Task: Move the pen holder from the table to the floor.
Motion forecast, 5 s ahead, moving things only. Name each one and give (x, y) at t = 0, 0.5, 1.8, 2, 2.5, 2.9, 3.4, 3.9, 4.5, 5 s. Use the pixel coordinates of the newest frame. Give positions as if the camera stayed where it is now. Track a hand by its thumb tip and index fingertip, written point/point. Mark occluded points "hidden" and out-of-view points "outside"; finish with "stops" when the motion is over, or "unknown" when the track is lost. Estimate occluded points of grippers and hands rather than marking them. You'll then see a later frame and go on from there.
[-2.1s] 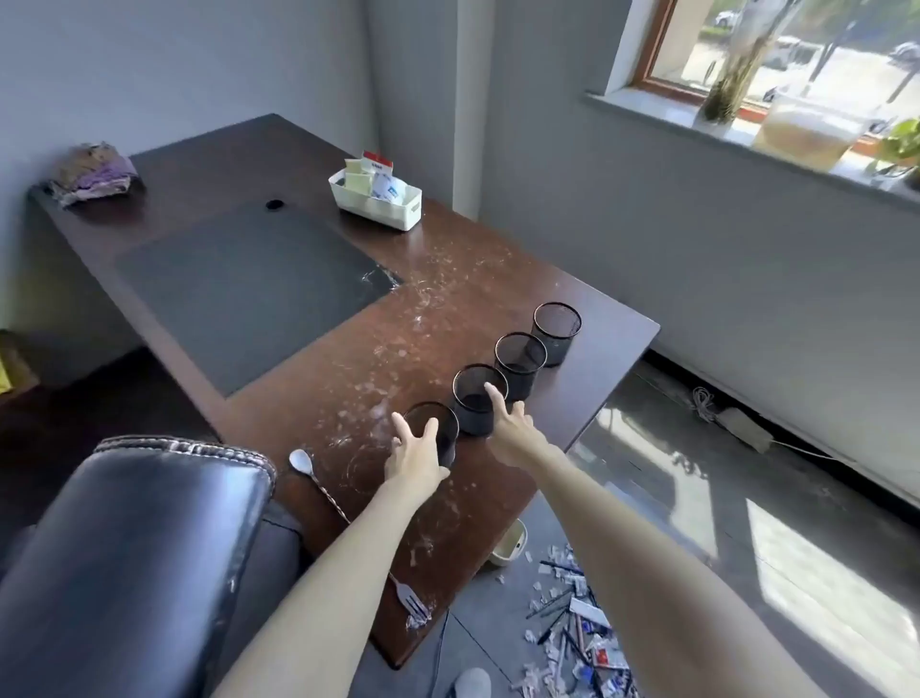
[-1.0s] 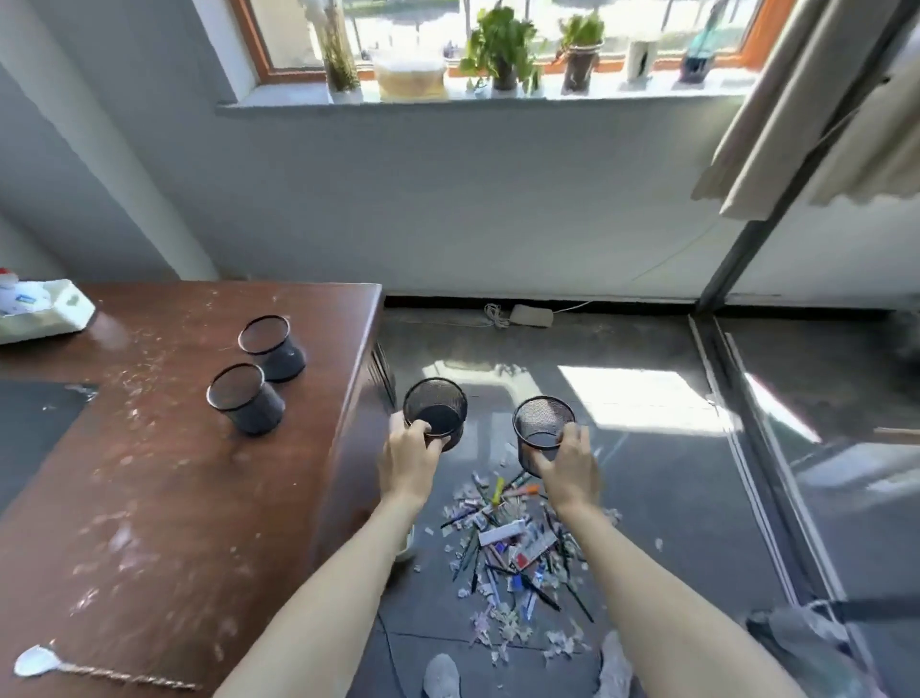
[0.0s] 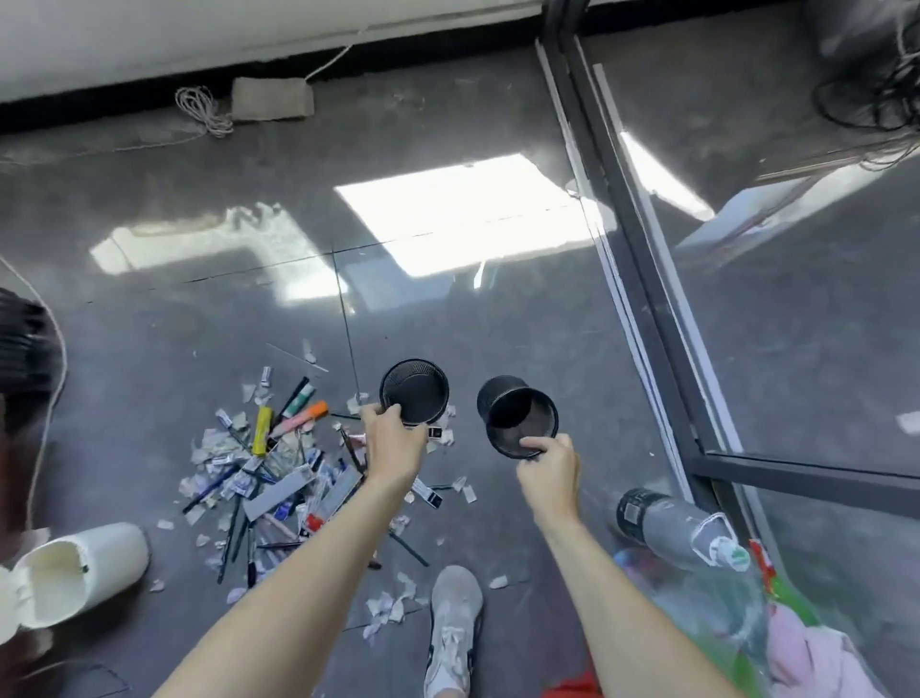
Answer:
black mesh pen holder: (414, 391) (418, 358) (427, 351) stops
black mesh pen holder: (517, 417) (486, 367) (477, 352) stops
left hand: (418, 427)/(414, 425) (420, 379)/(415, 377) (398, 397)/(402, 375) (343, 384)/(355, 361) outside unknown
right hand: (535, 469)/(520, 446) (487, 396)/(483, 383) (471, 405)/(470, 390) (410, 391)/(403, 373) outside unknown

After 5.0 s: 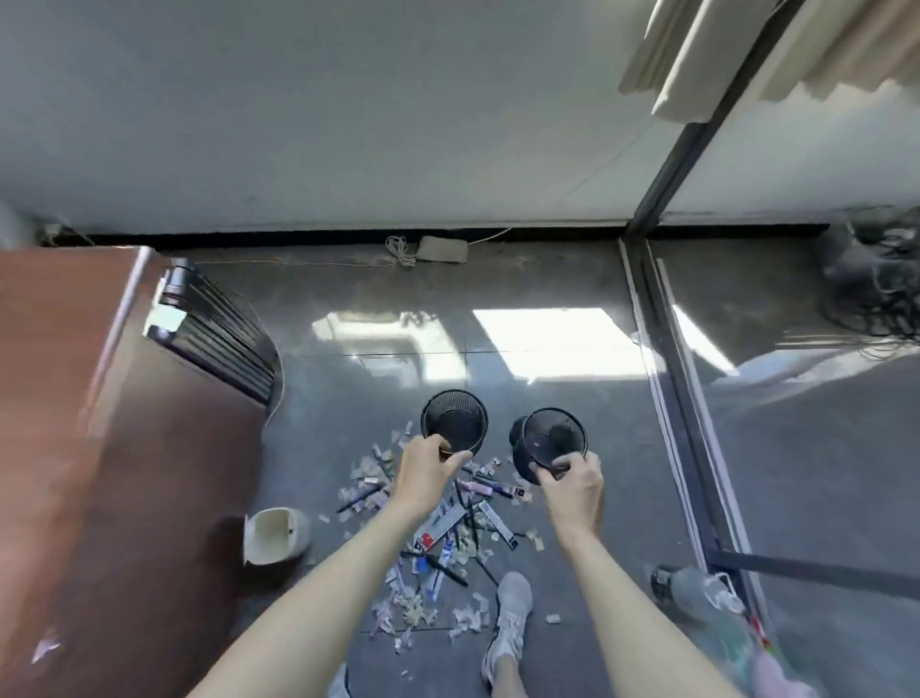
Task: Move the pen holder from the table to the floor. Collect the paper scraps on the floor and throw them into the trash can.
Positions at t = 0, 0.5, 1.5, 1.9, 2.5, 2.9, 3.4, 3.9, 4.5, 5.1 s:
black mesh pen holder: (454, 422) (559, 456) (558, 473) stops
black mesh pen holder: (549, 443) (627, 484) (597, 475) stops
left hand: (472, 451)/(456, 459) (556, 465)/(554, 486) (557, 495)/(561, 489) (543, 493)/(546, 480) (460, 506)/(463, 501) (368, 549)/(373, 545) (398, 558)/(401, 543) (457, 516)/(462, 498) (477, 477)/(474, 457) (476, 477)/(476, 462)
right hand: (535, 468)/(551, 469) (623, 504)/(633, 498) (604, 475)/(600, 481) (589, 483)/(610, 491) (487, 512)/(484, 520) (431, 571)/(431, 580) (447, 551)/(450, 536) (493, 507)/(498, 489) (504, 476)/(520, 460) (479, 474)/(481, 463)

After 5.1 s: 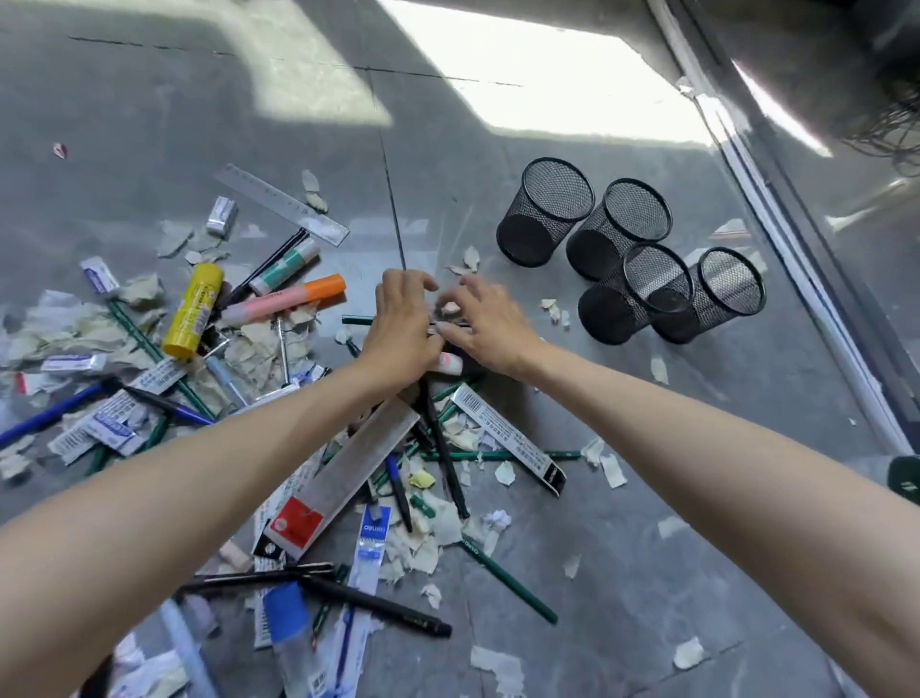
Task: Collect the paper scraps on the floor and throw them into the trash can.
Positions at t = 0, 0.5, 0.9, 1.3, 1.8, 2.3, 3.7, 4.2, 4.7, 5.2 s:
handful of paper scraps: (454, 307) (593, 313) (558, 284) (582, 285) (617, 334) (607, 394) (662, 520) (614, 483) (569, 516) (658, 530)
green pencil: (359, 319) (359, 319) (359, 319) (359, 319) (359, 319) (452, 325) (469, 317) stops
green pencil: (503, 455) (503, 455) (503, 455) (503, 455) (503, 455) hidden hidden hidden hidden (474, 503)
white and black refill packet: (506, 350) (506, 350) (506, 350) (506, 350) (506, 350) (486, 362) (446, 373) stops
white and black refill packet: (509, 439) (509, 439) (509, 439) (509, 439) (509, 439) (529, 461) (457, 431) (418, 397) stops
left hand: (433, 330)/(430, 288) (413, 327)/(420, 329) (431, 305)/(443, 306) (495, 284)/(469, 241) (583, 309)/(569, 280) (557, 400)/(555, 376) (583, 518)/(597, 437) (534, 495)/(537, 421) (503, 526)/(505, 428) (462, 519)/(452, 478)
right hand: (440, 320)/(440, 300) (529, 310)/(525, 294) (462, 307)/(470, 271) (559, 351)/(560, 332) (616, 381)/(633, 349) (563, 384)/(560, 349) (659, 560)/(710, 581) (582, 454)/(619, 411) (488, 459)/(516, 394) (576, 492)/(556, 426)

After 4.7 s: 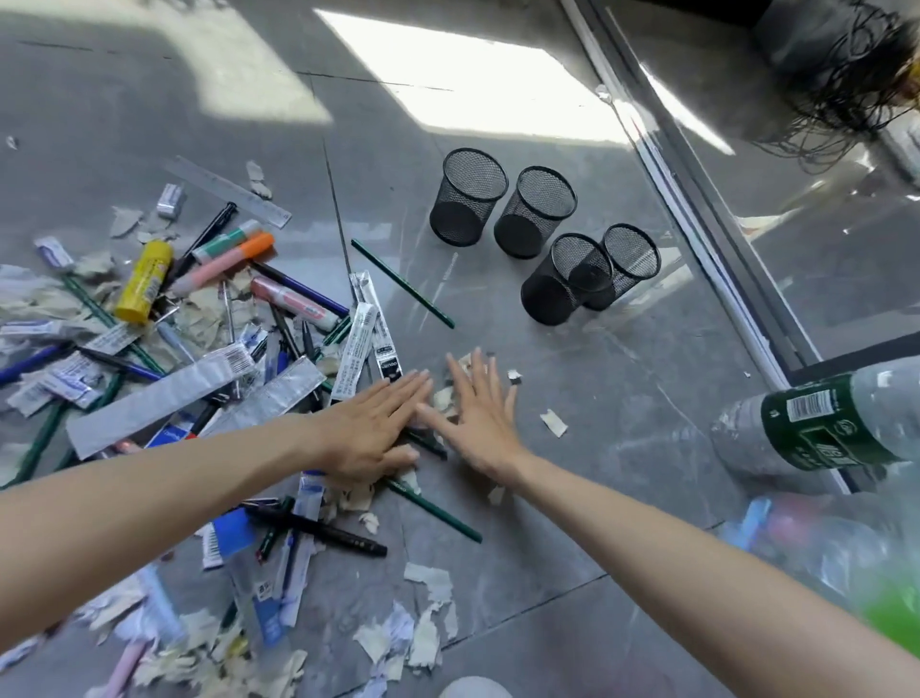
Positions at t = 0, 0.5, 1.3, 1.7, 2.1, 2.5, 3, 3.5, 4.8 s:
handful of paper scraps: (447, 400) (538, 428) (508, 470) (508, 470) (508, 470) (508, 470) (508, 470) (493, 497) (494, 579)
green pencil: (434, 511) (434, 511) (433, 506) (434, 524) (446, 486) (382, 399) (419, 420) stops
green pencil: hidden (407, 443) (400, 444) (379, 427) (374, 436) (377, 445) stops
black marker pen: (319, 530) (319, 530) (319, 530) (319, 530) (319, 530) (340, 555) (272, 533) (296, 560) (296, 560)
left hand: (427, 454)/(432, 376) (393, 452)/(384, 419) (368, 436)/(377, 429) (352, 463)/(350, 456) (351, 438)/(361, 420) (359, 476)/(359, 438) (390, 513)/(408, 496) (410, 481)/(438, 444) (503, 508)/(504, 457)
right hand: (418, 403)/(445, 351) (499, 433)/(482, 379) (440, 474)/(433, 457) (420, 500)/(433, 495) (404, 448)/(413, 451) (393, 393)/(407, 383) (420, 447)/(419, 441) (502, 434)/(503, 393) (472, 556)/(523, 481)

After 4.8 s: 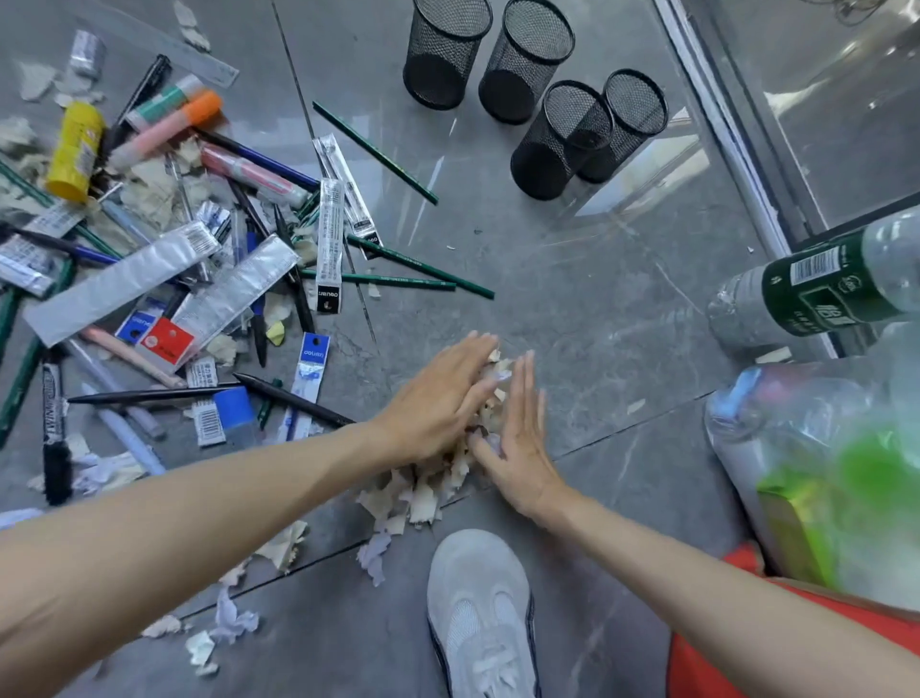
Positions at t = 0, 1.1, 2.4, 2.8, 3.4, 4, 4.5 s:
handful of paper scraps: (482, 420) (405, 426) (401, 379) (378, 386) (411, 381) (468, 399) (459, 390)
black marker pen: (295, 402) (295, 402) (284, 368) (343, 354) (268, 323) stops
left hand: (495, 378)/(495, 333) (400, 508)/(439, 473) (384, 396)/(398, 346) (293, 373)/(338, 325) (381, 352)/(378, 303) (464, 342)/(460, 292) (480, 357)/(479, 336)
right hand: (465, 424)/(515, 356) (434, 385)/(424, 339) (394, 400)/(413, 310) (356, 406)/(385, 342) (446, 391)/(430, 340) (464, 469)/(505, 378) (481, 364)/(485, 334)

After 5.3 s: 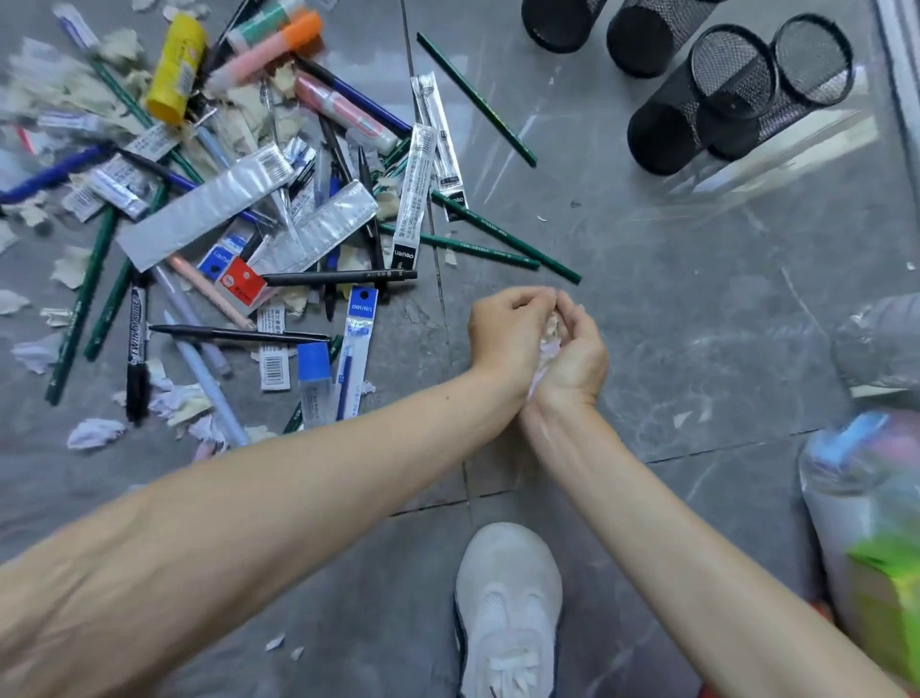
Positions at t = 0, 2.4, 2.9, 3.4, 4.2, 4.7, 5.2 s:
black marker pen: (339, 276) hidden hidden (339, 280) (410, 289) (413, 308) (416, 326)
silver packet with red label: (298, 243) hidden hidden (310, 238) (380, 234) (415, 230) (440, 232)
left hand: (552, 306)/(565, 308) outside outside (85, 309)/(65, 303) (231, 259)/(220, 290) (291, 249)/(259, 267) (295, 267)/(273, 260)
right hand: (553, 302)/(545, 304) outside outside (137, 331)/(192, 293) (266, 298)/(288, 290) (306, 282)/(346, 284) (406, 237)/(405, 213)

